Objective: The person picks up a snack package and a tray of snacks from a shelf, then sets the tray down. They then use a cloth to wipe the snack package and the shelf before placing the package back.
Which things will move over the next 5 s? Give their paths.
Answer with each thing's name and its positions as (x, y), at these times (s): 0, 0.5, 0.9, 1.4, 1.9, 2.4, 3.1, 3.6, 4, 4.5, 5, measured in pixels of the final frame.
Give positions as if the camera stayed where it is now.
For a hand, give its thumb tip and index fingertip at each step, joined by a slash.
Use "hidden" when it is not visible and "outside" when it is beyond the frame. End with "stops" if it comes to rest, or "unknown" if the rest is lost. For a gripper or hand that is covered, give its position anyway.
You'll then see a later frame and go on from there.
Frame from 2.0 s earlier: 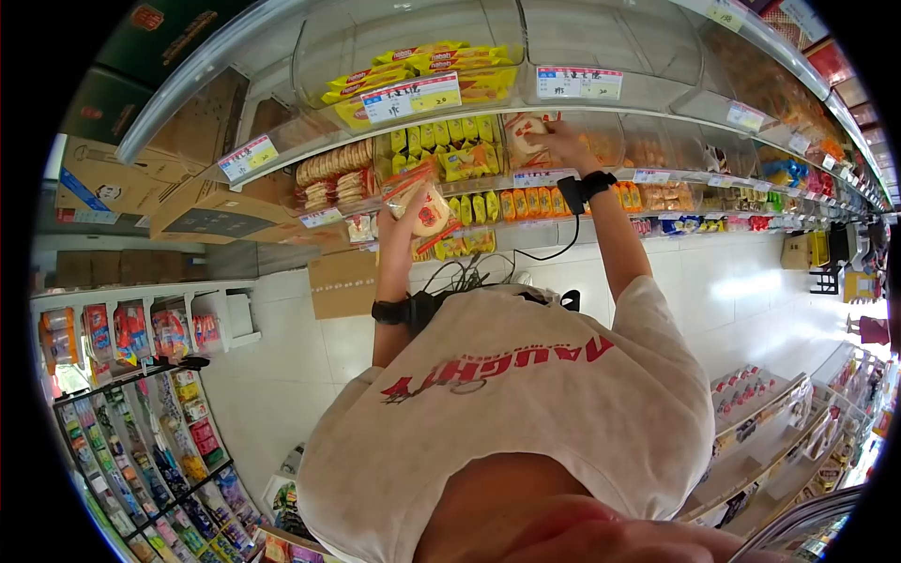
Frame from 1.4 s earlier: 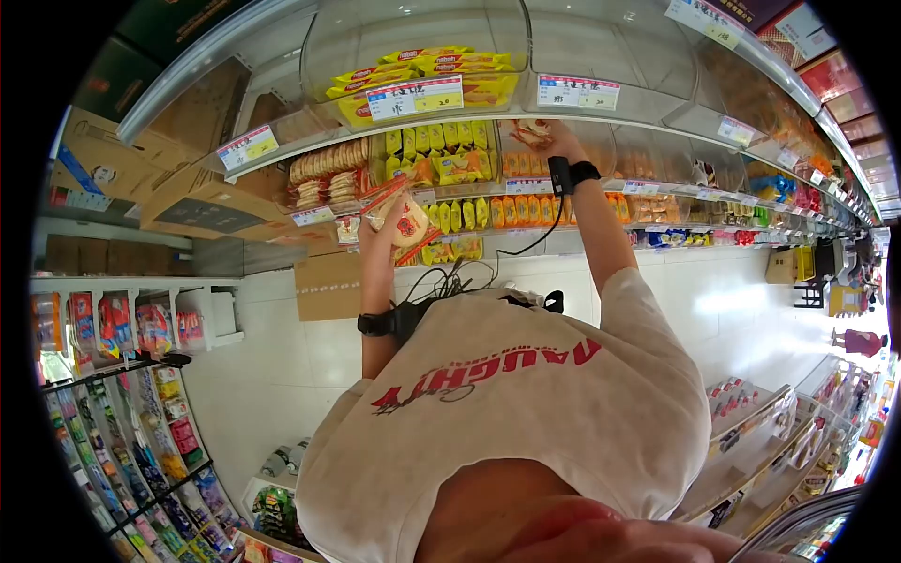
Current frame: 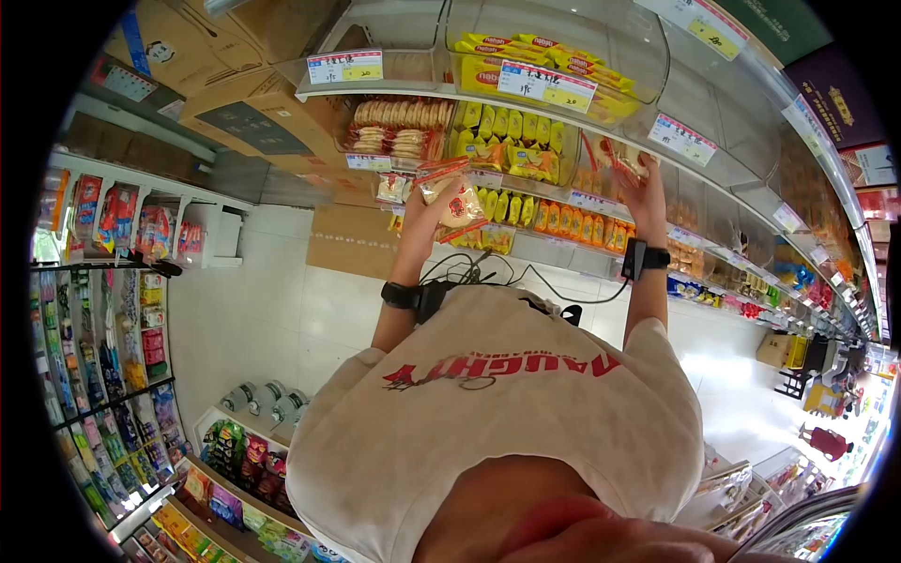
rice cracker packs in clear red-edged wrappers: (453, 201) (473, 211) (455, 213) (485, 226) (497, 274) (435, 267) (305, 259) (362, 217) (374, 164) (344, 114) (368, 105)
rice cracker packs with red logo: (619, 159) (519, 191) (487, 214) (516, 231) (524, 278) (453, 265) (319, 264) (373, 219) (382, 165) (363, 113) (379, 105)
left hand: (454, 184)/(451, 174) (461, 192)/(474, 194) (430, 200)/(453, 203) (471, 236)/(488, 210) (488, 282)/(499, 266) (408, 266)/(418, 248) (271, 250)/(305, 234) (328, 204)/(354, 195) (339, 149)/(369, 145) (337, 109)/(355, 103) (357, 86)/(356, 86)
right hand: (644, 157)/(632, 152) (524, 199)/(523, 177) (482, 215)/(488, 189) (520, 239)/(531, 201) (535, 292)/(525, 262) (455, 279)/(450, 255) (310, 277)/(321, 241) (362, 230)/(388, 192) (375, 176)/(410, 141) (339, 133)/(383, 93) (355, 112)/(398, 87)

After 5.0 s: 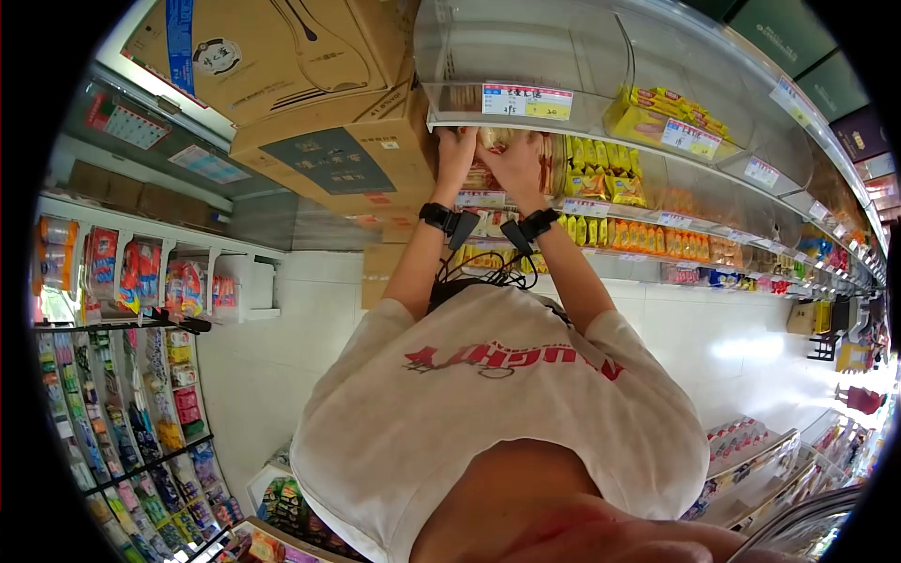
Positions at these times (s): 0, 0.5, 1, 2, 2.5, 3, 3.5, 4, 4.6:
left hand: (477, 119)/(461, 118) (486, 126)/(477, 109) (467, 135)/(457, 116) (488, 148)/(478, 116) (530, 138)/(530, 121) (529, 137)/(524, 121) (548, 137)/(561, 114) (541, 131)/(540, 120) (547, 127)/(542, 112)
right hand: (478, 147)/(517, 122) (478, 159)/(507, 120) (482, 151)/(502, 124) (504, 161)/(508, 127) (504, 172)/(509, 141) (549, 188)/(553, 159) (574, 174)/(584, 152) (550, 127)/(558, 117) (559, 116)/(565, 112)

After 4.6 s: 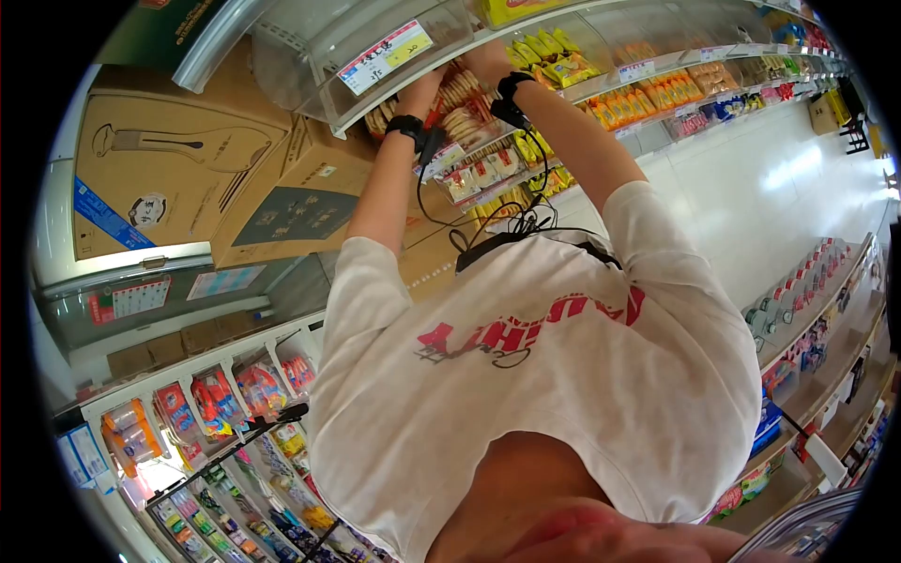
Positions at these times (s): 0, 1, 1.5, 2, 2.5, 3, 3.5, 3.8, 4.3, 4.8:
left hand: (450, 63)/(437, 54) (433, 54)/(426, 40) (498, 133)/(479, 109) (494, 158)/(477, 122) (491, 158)/(478, 124) (489, 155)/(477, 123) (493, 160)/(477, 124) (494, 161)/(475, 125) (448, 134)/(440, 116) (411, 128)/(392, 106)
right hand: (461, 46)/(464, 39) (465, 59)/(453, 37) (454, 52)/(457, 42) (449, 50)/(452, 41) (450, 50)/(455, 42) (440, 52)/(445, 45) (424, 69)/(431, 62) (416, 82)/(425, 75) (404, 80)/(413, 67) (404, 86)/(413, 70)

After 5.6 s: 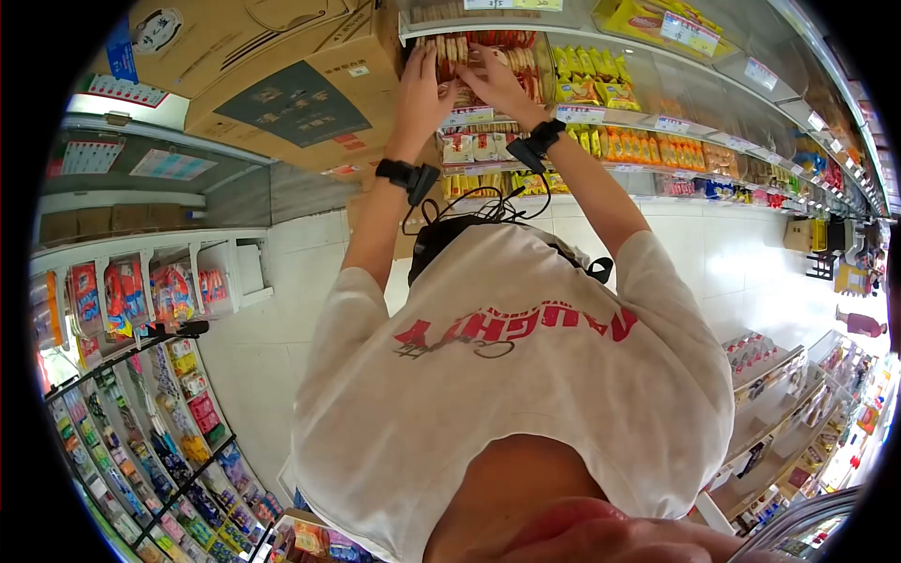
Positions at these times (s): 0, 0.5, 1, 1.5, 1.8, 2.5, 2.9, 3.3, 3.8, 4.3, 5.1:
left hand: (452, 77)/(437, 48) (427, 114)/(422, 92) (446, 80)/(425, 46) (443, 81)/(428, 50) (441, 79)/(430, 44) (442, 63)/(428, 44) (445, 68)/(430, 48) (435, 72)/(436, 45) (442, 68)/(434, 43) (454, 79)/(445, 47) (455, 91)/(424, 56)
right hand: (458, 70)/(474, 44) (491, 67)/(507, 50) (472, 68)/(487, 39) (456, 74)/(476, 39) (455, 83)/(479, 41) (458, 82)/(482, 47) (466, 77)/(489, 43) (457, 78)/(477, 38) (453, 71)/(478, 37) (453, 71)/(473, 39) (461, 86)/(480, 57)

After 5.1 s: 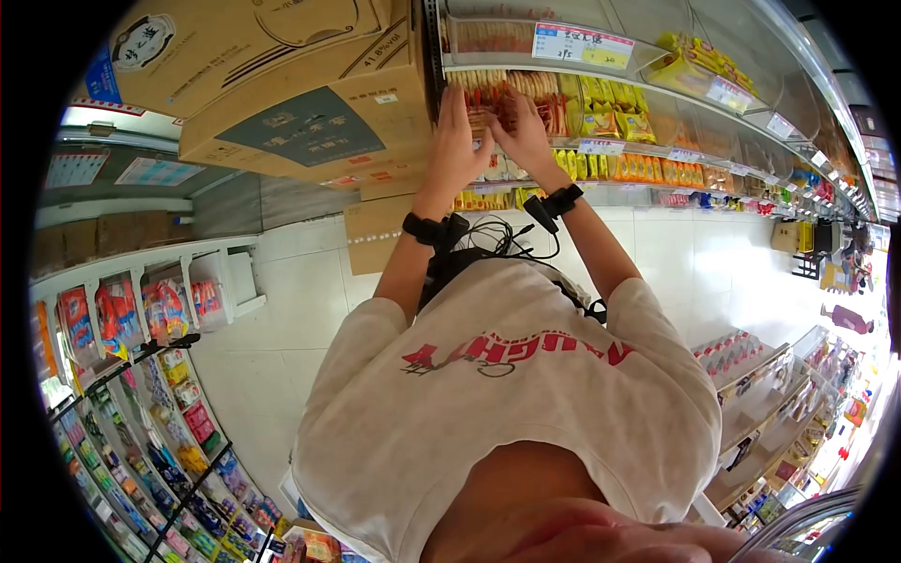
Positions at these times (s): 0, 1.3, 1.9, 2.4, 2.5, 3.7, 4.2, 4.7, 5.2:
left hand: (489, 126)/(459, 85) (486, 135)/(465, 99) (476, 136)/(464, 107) (486, 139)/(478, 111) (486, 139)/(475, 111) (836, 383)/(847, 375) (836, 360)/(849, 347) (844, 321)/(861, 311) (820, 270)/(835, 269)
right hand: (492, 117)/(512, 86) (487, 113)/(506, 82) (495, 91)/(507, 63) (493, 90)/(505, 66) (498, 95)/(515, 70) (739, 233)/(737, 220) (749, 222)/(746, 212) (785, 207)/(782, 199) (773, 175)/(782, 168)

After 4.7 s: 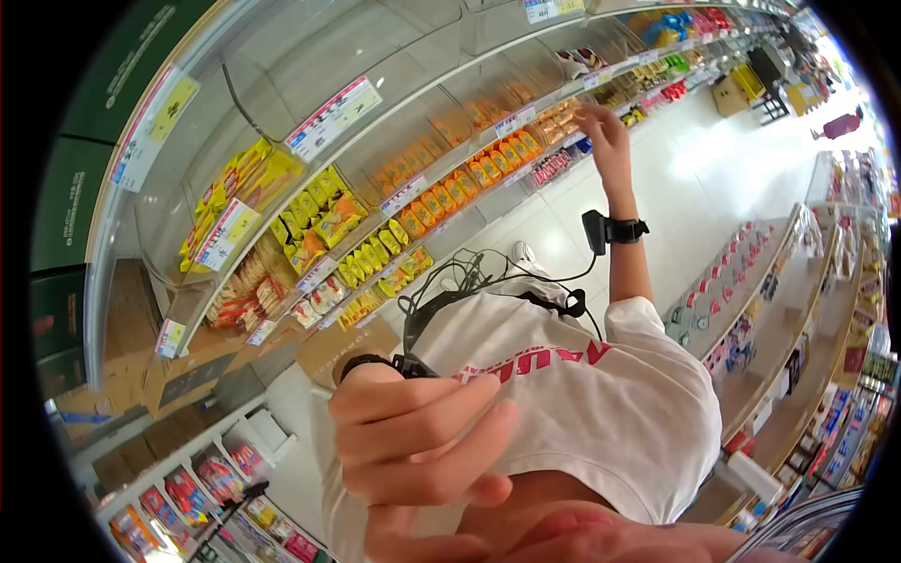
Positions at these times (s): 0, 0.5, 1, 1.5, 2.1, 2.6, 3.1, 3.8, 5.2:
gray cloth: (536, 70) (536, 70) (570, 50) (513, 234) (481, 283) (493, 272) (470, 273) (503, 280) (519, 250)
left hand: (518, 483)/(462, 521) (648, 210)/(690, 177) (575, 191)/(571, 164) (565, 263)/(527, 235) (447, 343)/(444, 335) (482, 348)/(471, 340) (466, 337)/(457, 336) (534, 317)/(524, 310) (549, 273)/(543, 267)
right hand: (589, 118)/(582, 108) (575, 77)/(583, 55) (628, 61)/(628, 51) (536, 239)/(528, 228) (486, 357)/(461, 310) (514, 336)/(496, 314) (543, 304)/(530, 283) (585, 313)/(594, 297) (614, 258)/(611, 246)

